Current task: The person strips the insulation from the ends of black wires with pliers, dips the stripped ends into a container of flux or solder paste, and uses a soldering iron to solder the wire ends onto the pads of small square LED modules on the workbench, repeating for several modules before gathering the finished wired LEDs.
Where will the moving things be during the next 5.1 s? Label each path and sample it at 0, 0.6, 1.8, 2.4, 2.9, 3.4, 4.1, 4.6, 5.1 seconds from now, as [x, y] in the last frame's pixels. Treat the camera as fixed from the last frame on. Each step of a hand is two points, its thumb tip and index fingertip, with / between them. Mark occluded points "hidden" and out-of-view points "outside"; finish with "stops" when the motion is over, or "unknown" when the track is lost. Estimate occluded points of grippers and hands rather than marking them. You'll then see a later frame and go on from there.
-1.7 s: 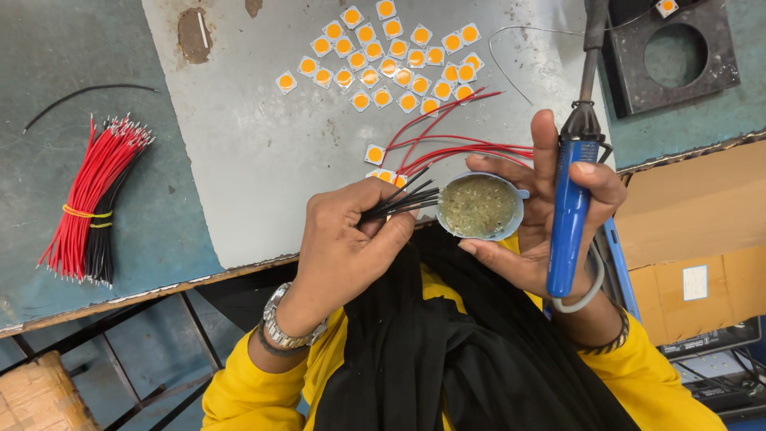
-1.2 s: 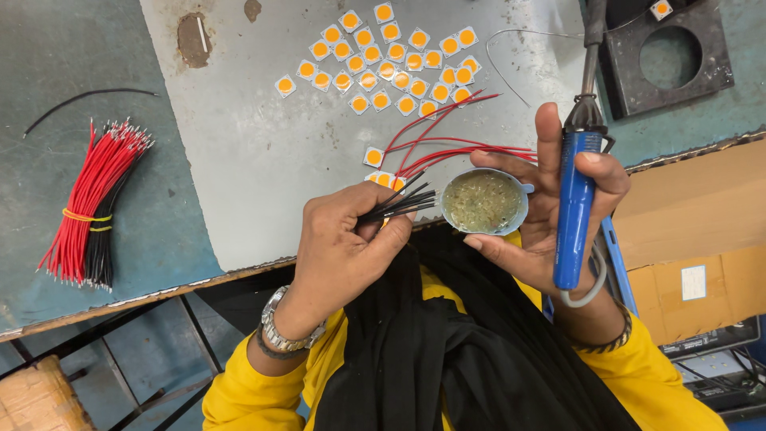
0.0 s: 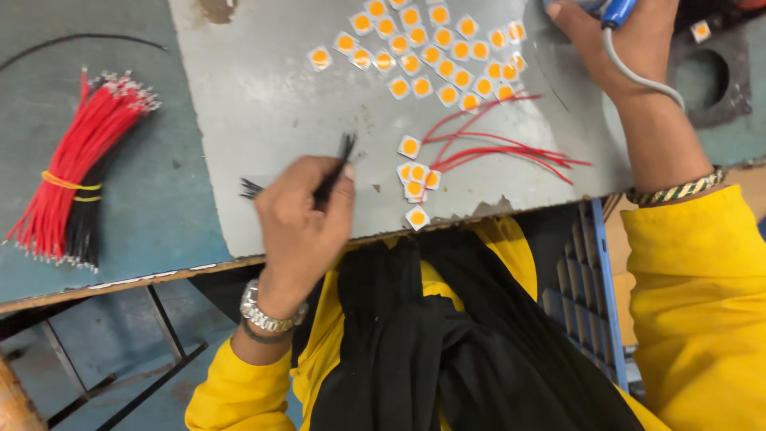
blue soldering iron: [619, 11] [662, 48] [645, 63] [647, 74] [667, 171] [645, 129] [509, 168] [486, 164] [498, 164]
small blue flux cup: [572, 5] [569, 59] [555, 60] outside stops
bunch of short black wires: [323, 187] [324, 200] [327, 203] [337, 170] [326, 158] [303, 173] stops
square LED module with red lead: [409, 146] [409, 146] [409, 146] [416, 145] [407, 157] [393, 169] stops
left hand: [346, 172]/[339, 170] [372, 193]/[366, 188] [384, 198]/[378, 187] [388, 185]/[392, 154] [374, 175]/[367, 171] [352, 185]/[348, 183] stops
right hand: [567, 24]/outside [542, 103]/[634, 10] [519, 122]/[648, 25] [572, 79]/[655, 33] [628, 144]/[658, 121] [736, 200]/[700, 201] [495, 161]/[513, 159] [453, 155]/[480, 148] [470, 155]/[496, 153]

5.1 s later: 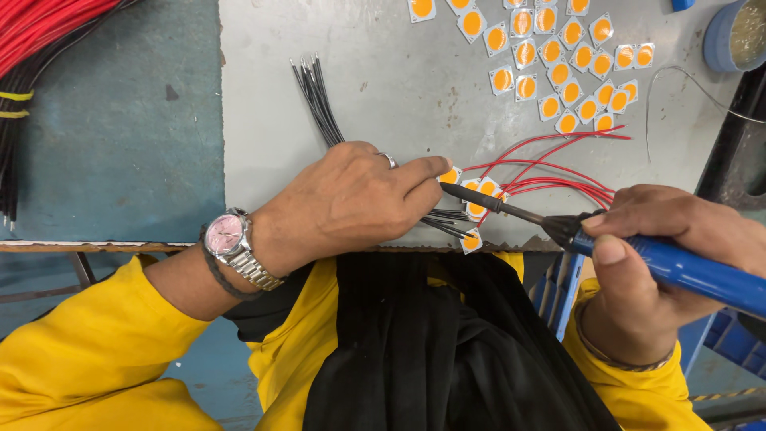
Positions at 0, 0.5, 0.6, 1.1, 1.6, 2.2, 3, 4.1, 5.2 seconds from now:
blue soldering iron: [628, 250] [628, 250] [635, 251] [631, 248] [675, 236] [515, 183] [512, 185] [620, 269] [631, 272]
bunch of short black wires: [347, 160] [348, 160] [347, 160] [348, 160] [348, 164] [353, 138] [351, 210] [343, 193] [340, 189]
square LED module with red lead: [449, 175] [448, 175] [448, 176] [448, 175] [448, 180] [453, 119] stops
square LED module with red lead: hidden hidden hidden hidden hidden [466, 192] [454, 186] [446, 185] [446, 185]
left hand: [407, 191]/[403, 188] [406, 192]/[404, 187] [407, 191]/[405, 186] [407, 192]/[406, 186] [408, 200]/[414, 183] [425, 156]/[425, 139] [420, 222]/[425, 213] [410, 209]/[408, 208] [407, 211]/[411, 201]
right hand: [604, 232]/[616, 227] [603, 230]/[611, 223] [616, 230]/[622, 224] [602, 230]/[609, 224] [698, 228]/[690, 213] [496, 214]/[507, 201] [482, 223]/[503, 204] [647, 267]/[648, 258] [611, 253]/[604, 240]

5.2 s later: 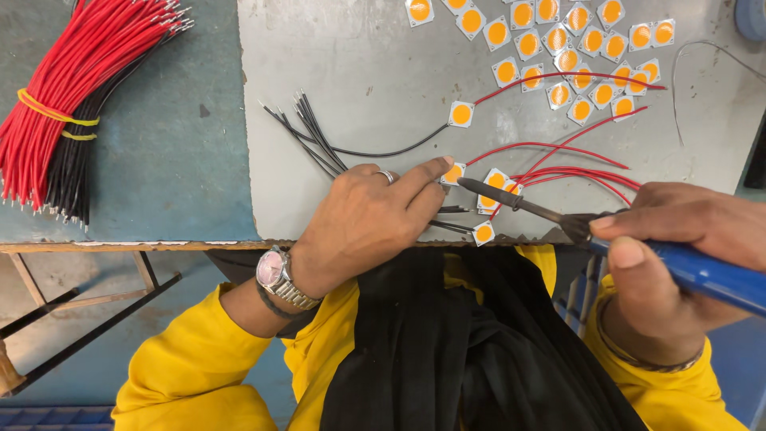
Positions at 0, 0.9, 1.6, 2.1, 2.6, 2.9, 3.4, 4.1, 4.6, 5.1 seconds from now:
blue soldering iron: [634, 247] [629, 242] [635, 243] [614, 240] [646, 244] [631, 246] [612, 240] [649, 209] [600, 185] [680, 214]
bunch of short black wires: [353, 183] [353, 181] [352, 182] [352, 182] [353, 182] [351, 181] [352, 181] [342, 169] [376, 165] [384, 166]
square LED module with red lead: [454, 174] [453, 173] [452, 173] [451, 172] [453, 173] [452, 174] [453, 173] [448, 154] [463, 131] [462, 137]
left hand: [417, 201]/[420, 191] [417, 199]/[416, 194] [419, 202]/[418, 194] [418, 202]/[416, 196] [418, 202]/[419, 194] [417, 201]/[417, 195] [420, 202]/[416, 199] [421, 199]/[423, 174] [441, 186]/[456, 160] [442, 204]/[449, 184]
right hand: [609, 227]/[609, 216] [601, 227]/[605, 219] [616, 227]/[617, 220] [576, 222]/[584, 216] [629, 228]/[627, 217] [613, 230]/[616, 213] [587, 228]/[596, 214] [620, 231]/[631, 200] [549, 208]/[577, 204] [618, 230]/[670, 232]

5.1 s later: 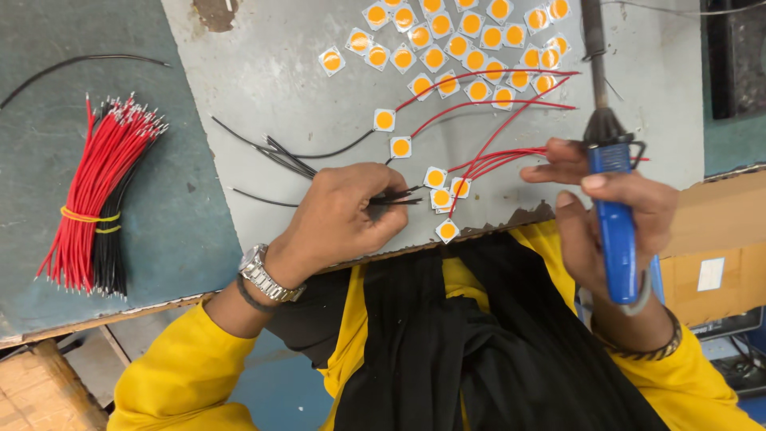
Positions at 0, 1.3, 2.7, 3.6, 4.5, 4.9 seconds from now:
blue soldering iron: [609, 162] [595, 224] [583, 216] [622, 197] [492, 179] [483, 180]
bunch of short black wires: [335, 188] [344, 176] [340, 176] [340, 176] [315, 198] [332, 198]
square LED module with red lead: [436, 177] [436, 179] [435, 179] [436, 179] [426, 161] [426, 161]
square LED module with red lead: [440, 198] [440, 198] [440, 198] [440, 198] [440, 198] [427, 186]
left hand: [397, 208]/[399, 189] [409, 210]/[405, 191] [408, 215]/[401, 196] [407, 215]/[401, 196] [387, 208]/[389, 190] [407, 222]/[397, 207]
right hand: [565, 192]/[598, 181] [538, 203]/[552, 199] [529, 193]/[539, 194] [600, 177]/[603, 169] [475, 206]/[474, 196] [472, 203]/[470, 197]

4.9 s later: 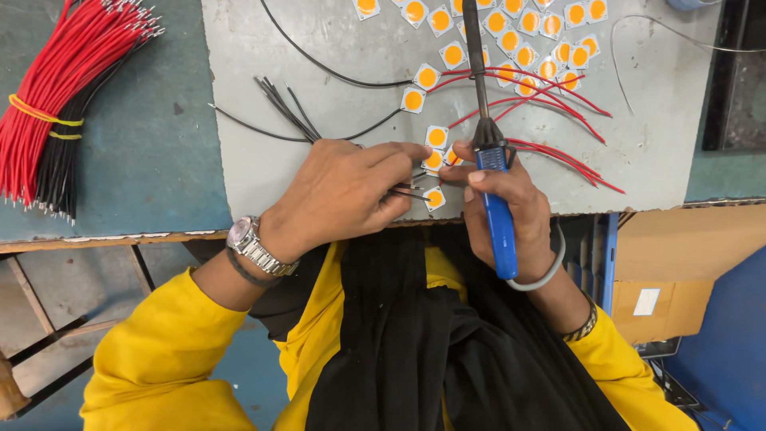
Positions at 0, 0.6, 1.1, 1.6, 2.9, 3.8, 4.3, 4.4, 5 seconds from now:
blue soldering iron: [491, 162] [596, 169] [656, 210] [609, 197] [626, 208] [545, 225] [543, 234] [543, 234] [586, 213]
bunch of short black wires: [333, 153] [332, 151] [332, 150] [333, 151] [325, 157] [309, 194] [311, 194] [310, 193] [295, 190]
square LED module with red lead: [433, 159] [432, 159] [432, 157] [432, 157] [421, 160] [399, 184] stops
left hand: [404, 193]/[398, 176] [406, 197]/[401, 167] [406, 191]/[404, 163] [400, 180]/[400, 168] [389, 189]/[385, 183] [371, 211]/[364, 211] [374, 215]/[364, 211] [375, 216]/[364, 210] [381, 216]/[367, 198]
right hand: [472, 185]/[479, 174] [583, 211]/[628, 152] [711, 217]/[687, 205] [597, 183]/[606, 168] [623, 193]/[627, 183] [511, 214]/[521, 191] [510, 215]/[519, 202] [515, 214]/[523, 202] [583, 210]/[617, 176]

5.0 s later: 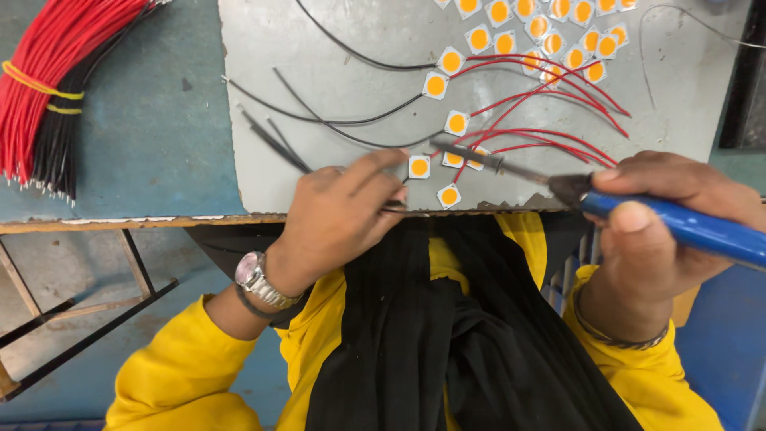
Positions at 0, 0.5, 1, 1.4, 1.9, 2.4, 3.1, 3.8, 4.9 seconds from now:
blue soldering iron: [622, 210] [597, 184] [616, 188] [619, 193] [644, 216] [618, 212] [622, 226] [621, 222] [491, 167]
bunch of short black wires: [314, 176] [309, 159] [346, 170] [349, 173] [346, 169] [345, 169] [348, 169] [346, 168] [336, 174]
square LED module with red lead: [456, 123] [456, 90] stops
square LED module with red lead: [419, 168] [434, 125] stops
square LED module with red lead: [454, 157] [454, 157] [454, 157] [452, 159] [450, 158] [452, 158] [453, 158] [452, 158] [450, 133]
left hand: [400, 205]/[388, 186] [381, 154]/[379, 143] [434, 173]/[437, 163] [430, 177]/[421, 185] [423, 182]/[422, 177] [425, 184]/[424, 173] [429, 184]/[426, 177] [431, 185]/[426, 176] [408, 190]/[421, 163]
right hand: [622, 206]/[655, 173] [598, 223]/[602, 161] [611, 220]/[613, 163] [616, 219]/[614, 168] [667, 207]/[645, 191] [585, 193]/[581, 183] [581, 197]/[582, 196] [580, 194]/[582, 193] [453, 200]/[476, 172]

